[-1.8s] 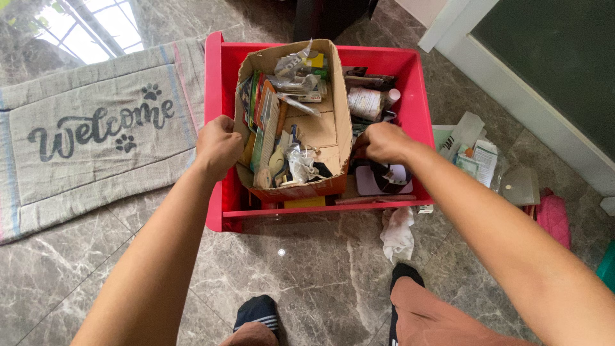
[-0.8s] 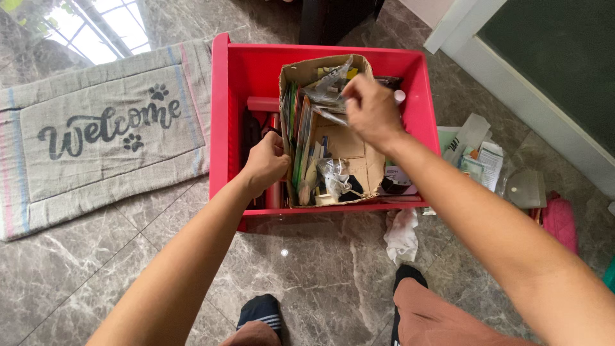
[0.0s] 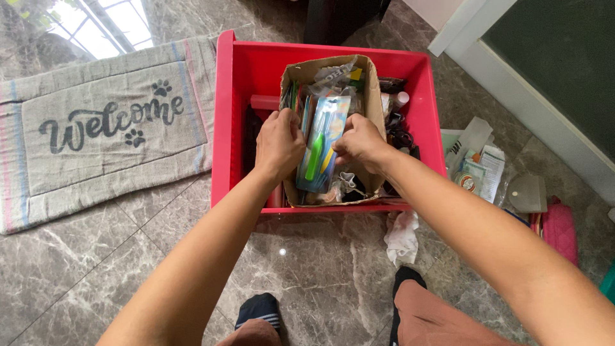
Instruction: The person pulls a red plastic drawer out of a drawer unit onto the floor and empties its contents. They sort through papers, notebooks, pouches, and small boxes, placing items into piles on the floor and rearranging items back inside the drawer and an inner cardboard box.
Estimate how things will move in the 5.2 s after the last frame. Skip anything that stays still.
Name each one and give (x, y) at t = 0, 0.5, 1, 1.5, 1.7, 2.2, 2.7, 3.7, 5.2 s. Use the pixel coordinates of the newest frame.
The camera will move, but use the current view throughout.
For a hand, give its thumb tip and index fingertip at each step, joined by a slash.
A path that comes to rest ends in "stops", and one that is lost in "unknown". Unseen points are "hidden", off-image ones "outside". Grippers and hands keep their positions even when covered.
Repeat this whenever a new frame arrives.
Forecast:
blister pack with green and yellow tools: (323, 143) (376, 125) (483, 145) (444, 198) (436, 202) (429, 211) stops
left hand: (295, 128)/(293, 124) (343, 128)/(346, 126) (413, 164)/(416, 158) (407, 182)/(411, 182) (401, 180)/(406, 180) (400, 177)/(404, 177) (330, 115)/(338, 111) (280, 117)/(280, 109) (297, 122)/(297, 120)
right hand: (334, 142)/(338, 130) (380, 128)/(381, 114) (473, 172)/(474, 163) (437, 209)/(436, 202) (429, 208)/(425, 200) (438, 194)/(441, 183) (388, 130)/(382, 124) (308, 123)/(314, 117) (304, 125)/(317, 112)

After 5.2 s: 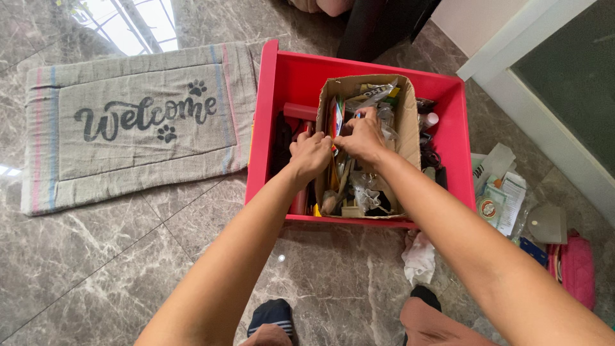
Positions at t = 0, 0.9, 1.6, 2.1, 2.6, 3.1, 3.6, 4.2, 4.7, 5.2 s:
stack of colorful envelopes: (335, 123) (337, 126) (341, 127) (354, 112) (393, 129) (486, 156) (506, 207) (507, 226) (489, 203) (492, 206)
left hand: (328, 137)/(326, 134) (328, 166)/(330, 143) (345, 181)/(330, 152) (331, 174)/(324, 159) (400, 116)/(381, 115) (448, 134)/(455, 147) (471, 192)/(480, 204) (474, 213)/(474, 221) (470, 197)/(471, 192) (446, 165)/(472, 183)
right hand: (332, 140)/(345, 127) (332, 138)/(338, 131) (333, 132)/(348, 133) (363, 115)/(370, 123) (395, 150)/(400, 140) (450, 193)/(453, 174) (437, 252)/(499, 166) (440, 266)/(512, 178) (457, 214)/(457, 188) (482, 209)/(475, 201)

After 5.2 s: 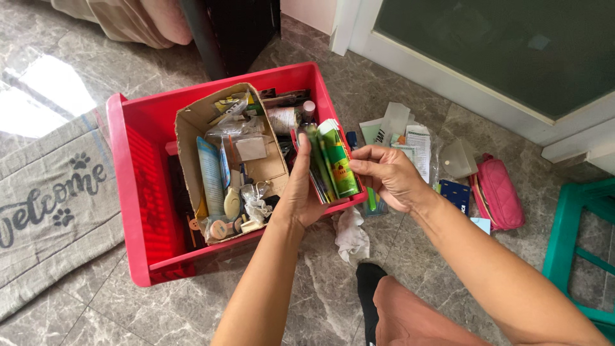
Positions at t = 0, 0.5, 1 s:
stack of colorful envelopes: (327, 161) (342, 162) (366, 169)
left hand: (299, 137)/(338, 143) (326, 141)/(360, 148) (341, 147)/(375, 154)
right hand: (356, 163)/(350, 158) (366, 162)/(361, 159) (377, 175)/(378, 157)

